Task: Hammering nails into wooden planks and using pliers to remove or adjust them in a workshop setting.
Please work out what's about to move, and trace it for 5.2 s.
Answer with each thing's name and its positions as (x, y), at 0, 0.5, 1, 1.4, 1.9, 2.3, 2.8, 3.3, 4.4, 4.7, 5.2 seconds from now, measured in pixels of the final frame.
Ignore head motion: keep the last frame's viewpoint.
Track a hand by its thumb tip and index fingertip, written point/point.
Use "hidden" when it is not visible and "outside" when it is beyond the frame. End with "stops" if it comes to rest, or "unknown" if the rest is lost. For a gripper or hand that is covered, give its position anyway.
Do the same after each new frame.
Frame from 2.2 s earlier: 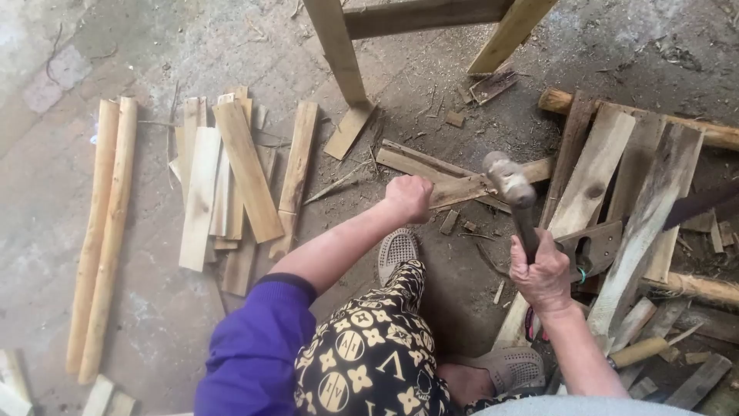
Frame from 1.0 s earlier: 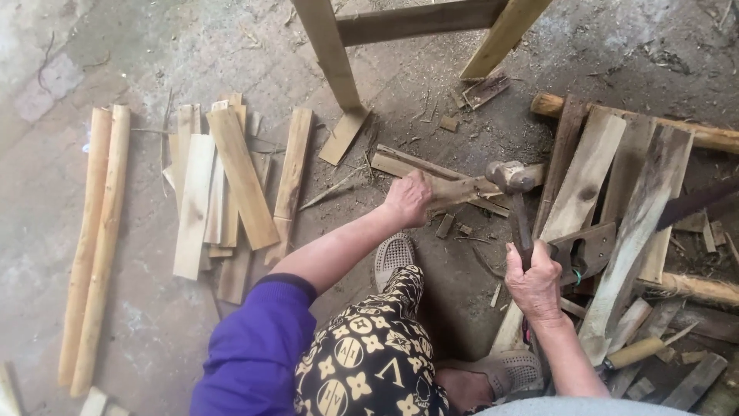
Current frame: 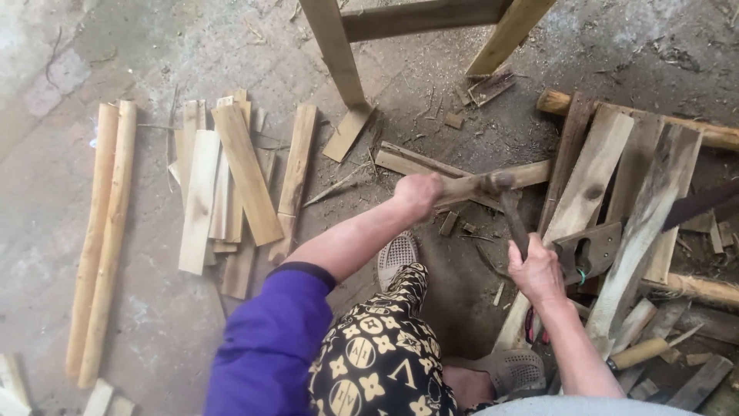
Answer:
short wooden plank with nails: (471, 187) (470, 186) (468, 189) (468, 182) (470, 185) (471, 188) (477, 185) (475, 191) (492, 194) (540, 226) (693, 302)
hammer with wooden handle: (517, 229) (518, 227) (521, 229) (529, 224) (530, 227) (521, 230) (521, 231) (517, 237) (645, 368) (657, 392) outside
left hand: (429, 197)/(432, 191) (432, 195)/(434, 186) (434, 200)/(434, 195) (424, 197)/(423, 185) (425, 189)/(423, 185) (420, 198)/(420, 192) (423, 191)/(421, 187) (421, 195)/(423, 192) (435, 244)/(461, 244) (449, 278)/(492, 281) (514, 341)/(545, 289)
right hand: (509, 246)/(517, 247) (513, 242)/(525, 243) (512, 243)/(524, 242) (520, 242)/(529, 244) (515, 251)/(521, 254) (511, 250)/(517, 256) (510, 251)/(520, 257) (507, 255)/(517, 255) (649, 405)/(654, 411) outside outside

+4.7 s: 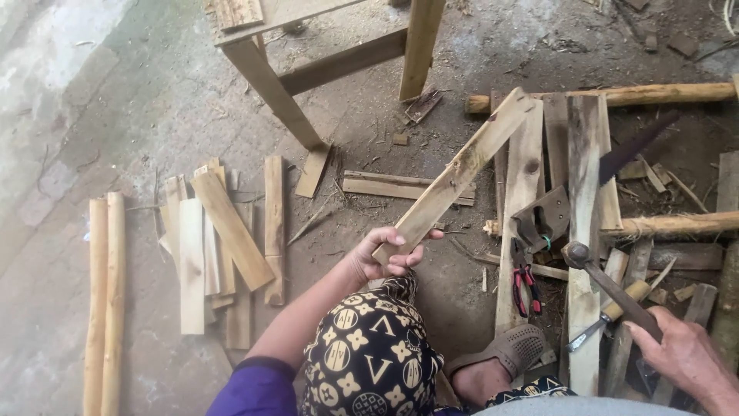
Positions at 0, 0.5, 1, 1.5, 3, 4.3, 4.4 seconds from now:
short wooden plank with nails: (456, 177) (568, 188) (676, 309) outside (694, 367) (664, 348) (666, 348)
hammer with wooden handle: (624, 300) (670, 343) outside outside outside (700, 397) (719, 397)
left hand: (401, 240)/(439, 235) (454, 263)/(475, 222) (568, 315)/(576, 300) (652, 363)/(670, 347) (628, 339)/(657, 329) (615, 330)/(631, 315) (616, 332)/(632, 316)
right hand: (637, 331)/(646, 339) (673, 374)/(677, 382) outside outside outside (685, 406)/(685, 410) (701, 406)/(705, 409)

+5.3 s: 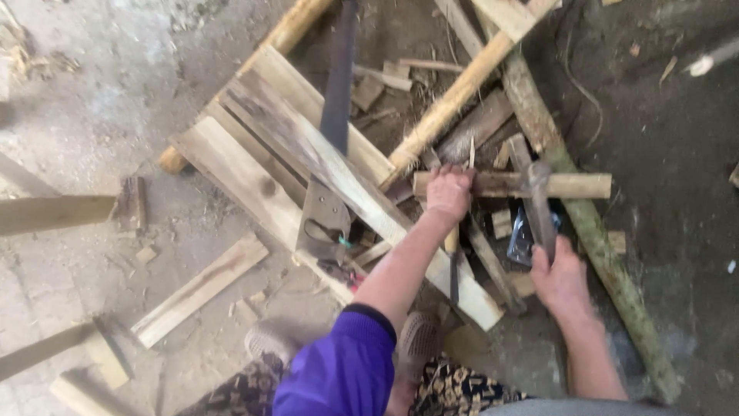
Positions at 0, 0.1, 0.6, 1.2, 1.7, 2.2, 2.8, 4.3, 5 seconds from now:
short wooden plank with nails: (512, 185) (510, 186) (512, 186) (513, 184) (513, 187) (518, 190) (519, 191) (528, 191) (527, 191)
hammer with wooden handle: (544, 226) (553, 222) (549, 215) (545, 214) (556, 210) (569, 214) (554, 217) (567, 218) (557, 224)
left hand: (463, 188)/(471, 175) (463, 189)/(470, 177) (469, 199)/(467, 187) (469, 198)/(469, 185) (460, 195)/(466, 182) (462, 200)/(471, 187) (464, 196)/(472, 187) (475, 200)/(481, 189) (475, 199)/(481, 186)
right hand: (540, 255)/(546, 250) (547, 251)/(552, 246) (536, 241)/(544, 242) (531, 241)/(542, 231) (549, 242)/(558, 229) (558, 243)/(572, 235) (547, 243)/(563, 230) (558, 249)/(570, 246) (550, 255)/(566, 251)

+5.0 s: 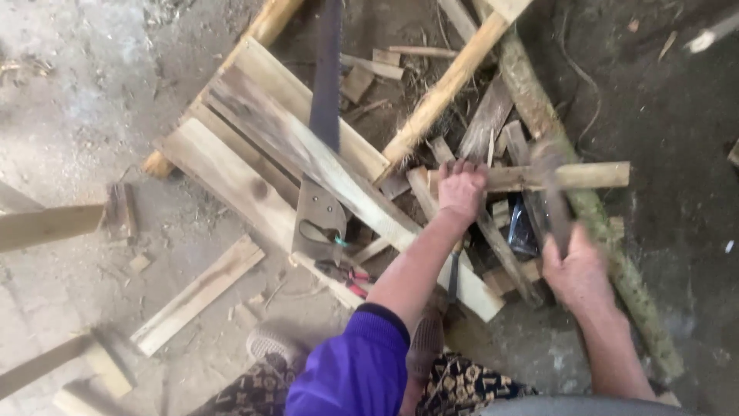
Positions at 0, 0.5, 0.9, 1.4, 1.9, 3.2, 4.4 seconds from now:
short wooden plank with nails: (527, 178) (528, 179) (527, 180) (527, 184) (527, 182) (524, 173) (518, 201)
hammer with wooden handle: (558, 213) (565, 211) (577, 211) (599, 205) (599, 209) (556, 226) (542, 244)
left hand: (474, 187)/(479, 174) (466, 196)/(478, 185) (469, 188)/(476, 181) (472, 187)/(477, 182) (474, 190)/(481, 178) (472, 185)/(480, 174) (462, 233)/(482, 261)
right hand: (550, 244)/(566, 238) (557, 238)/(570, 237) (562, 238)/(569, 236) (585, 234)/(594, 228) (586, 237)/(598, 236) (553, 251)/(568, 251) (511, 265)/(520, 254)

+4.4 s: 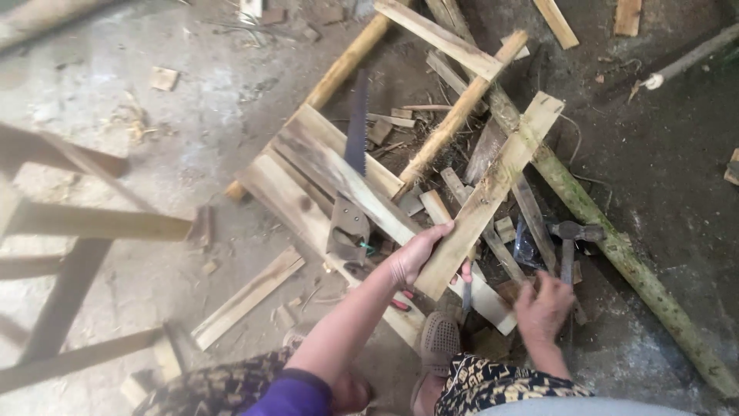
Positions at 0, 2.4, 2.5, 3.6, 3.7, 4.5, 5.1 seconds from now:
short wooden plank with nails: (491, 194) (395, 256) (401, 261) (407, 259) (409, 255) (419, 232) (413, 243)
red and black pliers: (390, 296) (424, 286) (423, 287) (429, 282) (430, 277) (435, 279) (455, 278)
left hand: (452, 222)/(472, 246) (371, 291)/(374, 309) (366, 293)/(361, 307) (375, 288)/(386, 277) (401, 284)/(406, 300) (412, 283)/(417, 296) (386, 283)/(392, 298)
right hand: (527, 285)/(535, 273) (449, 300)/(446, 301) (447, 298)/(443, 302) (428, 311)/(436, 291) (427, 313)/(436, 294) (420, 317)/(428, 296) (441, 303)/(450, 293)

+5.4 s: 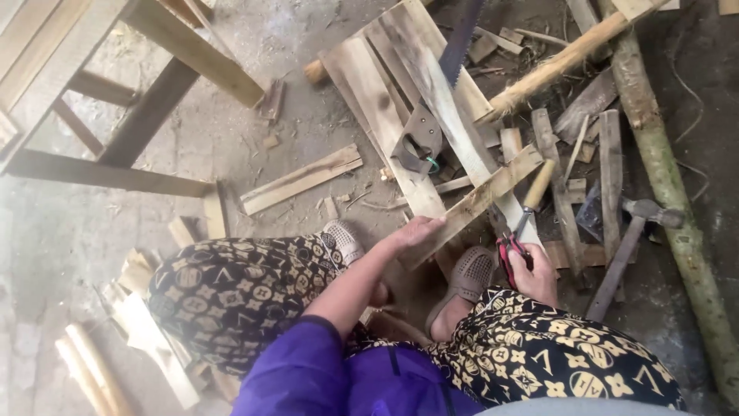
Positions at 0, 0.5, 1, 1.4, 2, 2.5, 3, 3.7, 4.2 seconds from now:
short wooden plank with nails: (473, 203) (474, 197) (473, 197) (471, 200) (472, 206) (476, 213) (511, 187) (500, 148) (464, 210)
red and black pliers: (506, 240) (488, 247) (477, 234) (478, 234) (490, 237) (495, 247) (534, 254) (537, 190) (485, 226)
left hand: (441, 221)/(442, 233) (437, 214)/(429, 227) (444, 227)/(434, 234) (441, 230)/(433, 234) (451, 239)/(449, 229) (457, 263)/(457, 245) (464, 253)/(467, 238) (474, 212)/(457, 177) (429, 222)/(436, 211)
right hand: (508, 253)/(514, 248) (482, 261)/(494, 259) (481, 243)/(494, 233) (472, 258)/(492, 228) (489, 256)/(503, 239) (485, 269)/(493, 261) (506, 260)/(516, 254) (494, 198)/(517, 194) (497, 227)/(490, 212)

